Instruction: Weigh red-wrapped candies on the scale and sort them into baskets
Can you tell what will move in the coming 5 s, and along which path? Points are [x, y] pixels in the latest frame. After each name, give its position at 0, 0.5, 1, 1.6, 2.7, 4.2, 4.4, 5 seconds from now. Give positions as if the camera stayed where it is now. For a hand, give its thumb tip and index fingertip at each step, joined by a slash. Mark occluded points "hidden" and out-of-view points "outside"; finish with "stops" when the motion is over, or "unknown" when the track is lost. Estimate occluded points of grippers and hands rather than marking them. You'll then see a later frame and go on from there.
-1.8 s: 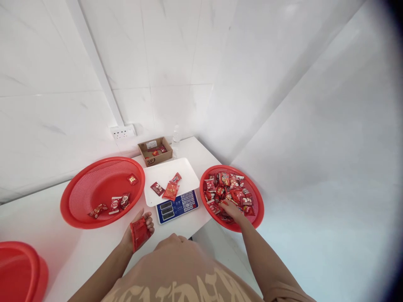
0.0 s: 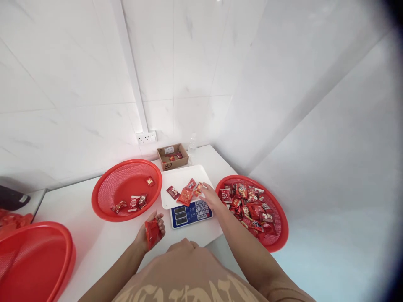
red plastic mesh basket: [127, 190] [127, 190] [127, 190] [127, 190] hidden [34, 257] stops
red plastic mesh basket: [33, 263] [33, 263] [33, 263] [33, 263] [33, 263] [127, 194] [123, 196] [123, 196]
large red and yellow snack packet: [152, 233] [172, 227] [203, 223] [195, 227] [231, 211] hidden hidden hidden
left hand: [159, 211]/[161, 216] [164, 214]/[168, 219] [180, 223]/[180, 226] [179, 225]/[179, 226] unknown
right hand: [201, 186]/[200, 183] [174, 229]/[174, 215] [204, 221]/[204, 215] [198, 223]/[197, 218] [228, 216]/[230, 209] stops

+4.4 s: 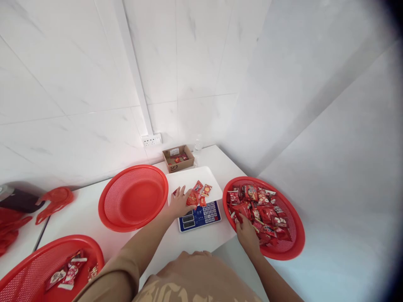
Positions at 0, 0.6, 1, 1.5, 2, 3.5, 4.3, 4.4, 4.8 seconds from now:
dark red candy packet: [176, 193] [180, 195] [147, 189] [117, 206] stops
orange-red snack packet: [193, 198] [193, 200] [161, 187] [150, 201] stops
small pinkish-red candy packet: [198, 186] [198, 186] [198, 186] [198, 186] [199, 194] [132, 204] stops
small red and yellow candy packet: [207, 190] [207, 190] [207, 190] [207, 190] [205, 195] [177, 197] [142, 209] [142, 209] [148, 209]
square red and white candy packet: hidden hidden hidden hidden hidden hidden [206, 194] [191, 182] [191, 182]
left hand: [195, 207]/[190, 191] [193, 209]/[193, 202] [162, 193]/[163, 188] [204, 211]/[205, 187] [208, 208]/[210, 198] [179, 205]/[182, 201] [141, 210]/[144, 205] [142, 210]/[143, 204] [148, 211]/[148, 206]
right hand: [238, 220]/[238, 215] [238, 221]/[237, 215] [238, 221]/[237, 215] [238, 220]/[236, 215] [238, 220]/[236, 216] [237, 217]/[237, 215] [205, 189]/[204, 186] [205, 189]/[206, 183] [242, 231]/[240, 226]

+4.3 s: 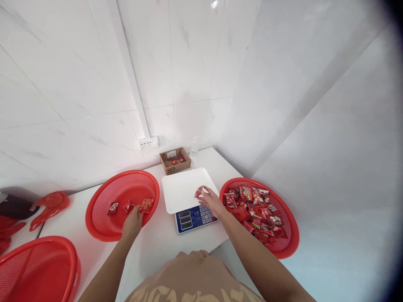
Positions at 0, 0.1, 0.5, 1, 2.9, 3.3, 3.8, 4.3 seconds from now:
square red and white candy packet: [201, 193] [185, 181] stops
left hand: [139, 212]/[141, 207] [140, 212]/[140, 205] [146, 212]/[146, 208] [149, 211]/[149, 210] stops
right hand: [201, 190]/[201, 186] [202, 189]/[203, 184] [238, 229]/[237, 225] [234, 223]/[237, 214] [225, 210]/[229, 212] [233, 219]/[230, 216] [244, 207]/[245, 203] [196, 191]/[197, 188]

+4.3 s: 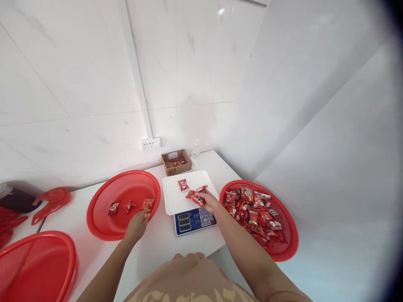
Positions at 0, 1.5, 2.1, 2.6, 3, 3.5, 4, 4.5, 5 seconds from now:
red candy packet with white edges: [198, 198] [191, 193] [191, 193] [191, 193] [193, 191] [219, 196] [252, 215] hidden hidden
red candy packet with bold lettering: [194, 197] [181, 219] [183, 199] stops
small orange candy: hidden [172, 215] [183, 218] [191, 211] [194, 207] [197, 201] stops
left hand: [148, 214]/[149, 212] [177, 214]/[177, 215] [186, 225]/[183, 226] [185, 226]/[182, 225] [183, 225]/[180, 225] [182, 226]/[180, 226] [185, 229]/[183, 230] [183, 230]/[181, 230] [181, 229]/[179, 230]
right hand: [196, 194]/[197, 190] [185, 210]/[184, 213] [180, 223]/[180, 224] [193, 207]/[195, 209] [194, 195]/[196, 192] [220, 199]/[218, 198] [249, 223]/[256, 215] [249, 212]/[249, 211] [238, 208]/[238, 206]

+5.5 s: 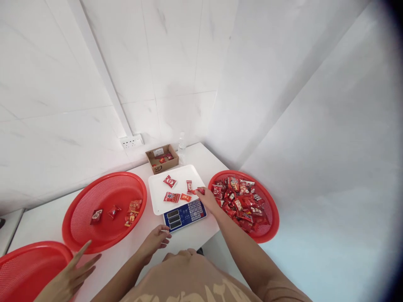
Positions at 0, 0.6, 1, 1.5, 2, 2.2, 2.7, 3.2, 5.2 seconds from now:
red plastic mesh basket: [31, 273] [31, 273] [56, 257] [99, 238] [105, 238] stops
small orange candy: [186, 197] [186, 197] [186, 197] [186, 197] [186, 197] [186, 197] [182, 192] [143, 203] [139, 228]
small dark red and white candy: [196, 191] [183, 189] [136, 213] stops
left hand: [171, 232]/[170, 231] [164, 230]/[164, 230] [111, 229]/[103, 218] [144, 221]/[143, 217] [185, 205]/[184, 188] [187, 201]/[187, 188] [180, 194]/[179, 192] [143, 205]/[142, 206] [156, 241]/[151, 220]
right hand: [196, 191]/[196, 190] [186, 194]/[185, 186] [210, 205]/[211, 196] [212, 212]/[213, 206] [212, 212]/[215, 207] [212, 212]/[214, 207] [212, 212]/[214, 208] [212, 213]/[214, 208] [223, 215]/[223, 208]

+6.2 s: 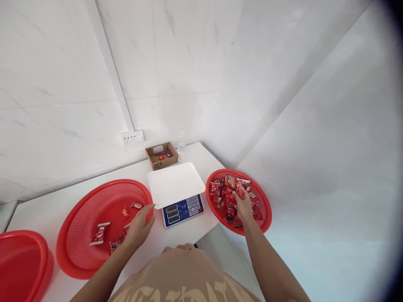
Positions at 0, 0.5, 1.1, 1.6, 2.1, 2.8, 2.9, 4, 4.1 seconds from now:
red, yellow and white snack packet: [212, 195] [186, 189] [172, 191] [173, 195] [175, 188] stops
flat red candy packet: hidden [179, 194] [172, 207] [167, 213] [164, 208] [169, 212] [170, 214] [169, 224] [169, 224]
red printed candy packet: hidden hidden hidden hidden [181, 193] [188, 203] [189, 202] [187, 187] [187, 187]
left hand: [154, 214]/[156, 205] [172, 182]/[182, 186] [172, 191]/[173, 194] [173, 199]/[173, 200] [163, 194]/[164, 198] [170, 208]/[167, 208] [170, 209]/[168, 209] [170, 223]/[166, 220] [170, 223]/[167, 220]

